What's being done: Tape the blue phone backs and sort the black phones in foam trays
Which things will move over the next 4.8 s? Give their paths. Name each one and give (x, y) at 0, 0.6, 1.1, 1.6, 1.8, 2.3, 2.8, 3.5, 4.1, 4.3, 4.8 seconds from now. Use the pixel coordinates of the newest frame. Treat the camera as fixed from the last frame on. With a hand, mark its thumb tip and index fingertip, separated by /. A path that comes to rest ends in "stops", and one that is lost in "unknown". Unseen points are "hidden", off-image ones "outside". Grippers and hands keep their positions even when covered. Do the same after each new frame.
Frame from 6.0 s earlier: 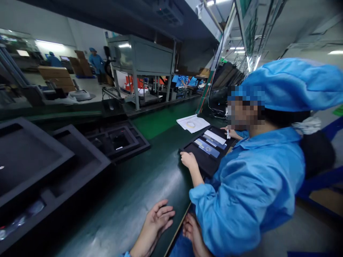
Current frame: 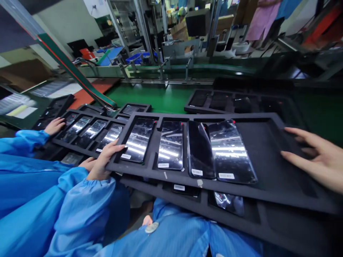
black foam tray with phones: (206, 153) (211, 147) (210, 146) (172, 137) stops
black phone with peeling film: (200, 150) (200, 150) (200, 150) (200, 150) (200, 150) (206, 150) (210, 145) (203, 135) (186, 124) (186, 125) (161, 101)
black phone with white label: (230, 151) (230, 151) (230, 151) (230, 151) (230, 151) (239, 153) (245, 153) (241, 152) (240, 148) (241, 149) (250, 148)
left hand: (127, 143)/(129, 138) (143, 133)/(144, 128) (144, 135)/(141, 128) unknown

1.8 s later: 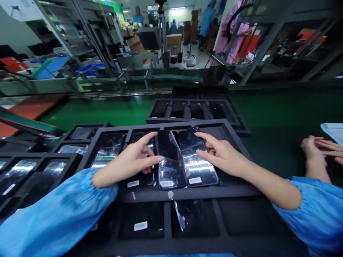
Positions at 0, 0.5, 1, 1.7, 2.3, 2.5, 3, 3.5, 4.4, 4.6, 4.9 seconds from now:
black phone with peeling film: (170, 159) (171, 159) (171, 155) (164, 147) (144, 139) (144, 140) (84, 124) (62, 154) (64, 157) (50, 156) (44, 157)
black phone with white label: (197, 157) (197, 157) (200, 155) (198, 156) (195, 152) (195, 153) (196, 153) (154, 132) (66, 125) (52, 116) (68, 136)
left hand: (162, 158)/(157, 134) (165, 153)/(157, 129) (163, 151)/(155, 127) (156, 146)/(152, 123) (135, 130)/(139, 125) (134, 131)/(137, 125) (77, 115)/(79, 115) (56, 152)/(49, 149) (58, 155)/(58, 146) (50, 166)/(48, 147) (56, 177)/(46, 147)
right hand: (199, 150)/(195, 135) (199, 152)/(195, 136) (199, 150)/(197, 134) (200, 151)/(197, 135) (202, 152)/(198, 134) (202, 152)/(199, 134) (200, 150)/(200, 130) (158, 129)/(164, 108) (76, 113)/(78, 103) (68, 122)/(74, 97) (79, 139)/(83, 115)

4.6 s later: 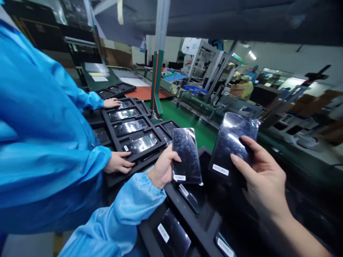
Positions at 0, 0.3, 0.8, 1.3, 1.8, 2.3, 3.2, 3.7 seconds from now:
black phone with peeling film: (186, 156) (182, 152) stops
black phone with white label: (233, 146) (217, 159) (212, 159) stops
left hand: (181, 162)/(183, 144) (176, 173)/(182, 144) (181, 176)/(180, 145) (181, 175)/(179, 141) (181, 175)/(179, 142) (182, 175)/(177, 141) (181, 175)/(178, 142) (175, 175)/(177, 141)
right hand: (233, 155)/(243, 137) (217, 166)/(228, 148) (209, 168)/(220, 149) (208, 169)/(219, 150) (206, 172)/(219, 150) (202, 176)/(219, 149) (199, 177)/(218, 149) (205, 173)/(221, 148)

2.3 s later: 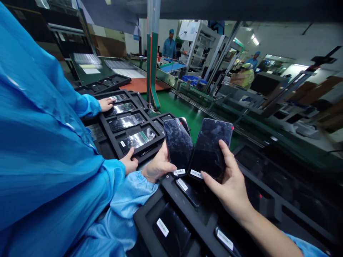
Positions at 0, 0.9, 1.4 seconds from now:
left hand: (182, 169)/(176, 133) (180, 169)/(177, 134) (174, 169)/(176, 134)

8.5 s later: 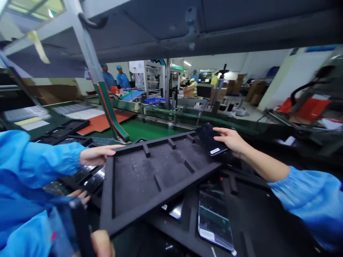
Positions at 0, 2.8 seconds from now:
black phone with white label: (211, 140) (226, 159)
right hand: (213, 138)/(212, 128) (176, 190)/(168, 188)

